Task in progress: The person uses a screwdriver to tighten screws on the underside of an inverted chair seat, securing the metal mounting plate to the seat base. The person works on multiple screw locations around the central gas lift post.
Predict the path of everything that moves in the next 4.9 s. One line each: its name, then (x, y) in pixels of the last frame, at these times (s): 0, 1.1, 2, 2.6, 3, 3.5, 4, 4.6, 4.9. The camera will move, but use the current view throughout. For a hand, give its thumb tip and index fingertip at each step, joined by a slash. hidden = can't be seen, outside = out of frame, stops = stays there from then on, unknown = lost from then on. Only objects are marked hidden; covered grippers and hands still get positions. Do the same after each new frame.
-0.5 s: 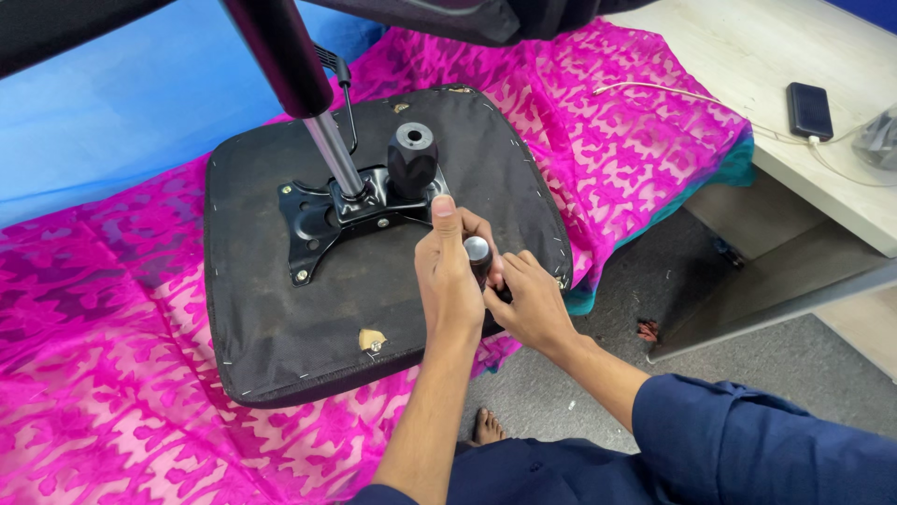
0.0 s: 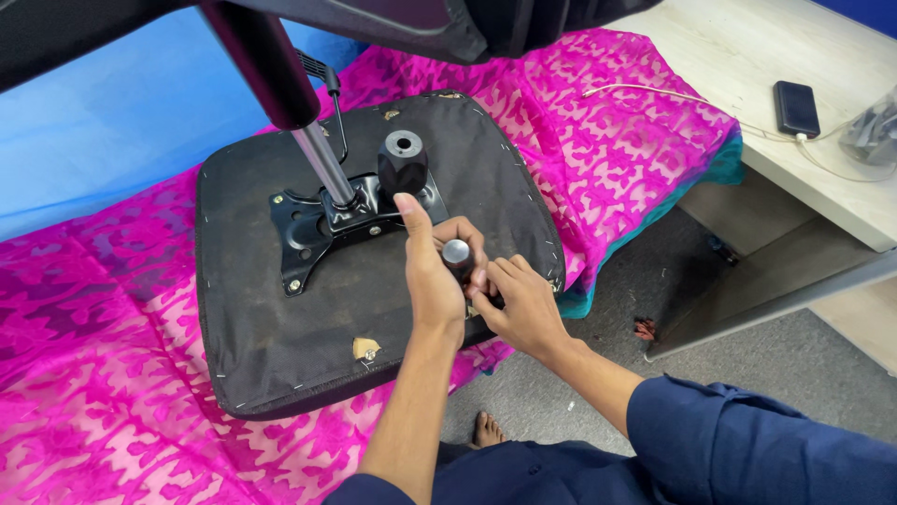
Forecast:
black screwdriver with silver end cap: (457, 264) (299, 314) (307, 314) (308, 315) (302, 315) (302, 315) (319, 286) (301, 288) (336, 287)
left hand: (393, 206)/(471, 267) (213, 268)/(300, 301) (228, 266)/(311, 302) (230, 268)/(313, 302) (221, 268)/(305, 304) (224, 269)/(307, 302) (330, 227)/(349, 276) (292, 232)/(333, 283) (355, 236)/(363, 299)

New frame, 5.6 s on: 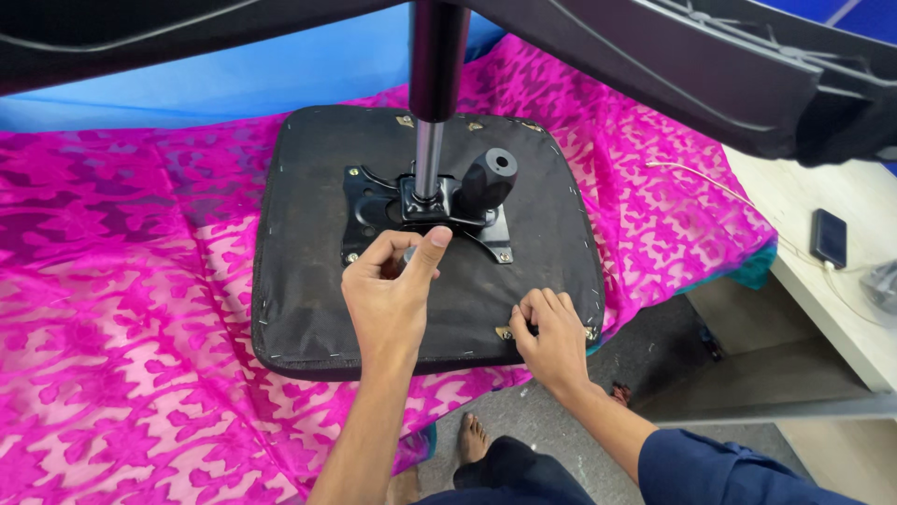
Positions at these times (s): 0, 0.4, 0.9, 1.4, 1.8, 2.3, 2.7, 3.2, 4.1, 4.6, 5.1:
black screwdriver with silver end cap: (411, 261) (389, 273) (406, 263) (397, 259) (402, 265) (414, 267) (399, 273) (384, 287) (404, 290) stops
left hand: (441, 233)/(432, 260) (397, 215)/(421, 277) (427, 217)/(432, 259) (423, 218)/(429, 247) (428, 216)/(427, 272) (446, 225)/(445, 280) (428, 230)/(435, 276) (415, 242)/(418, 292) (439, 248)/(434, 290) (422, 242)/(431, 294) (419, 239)/(402, 257)

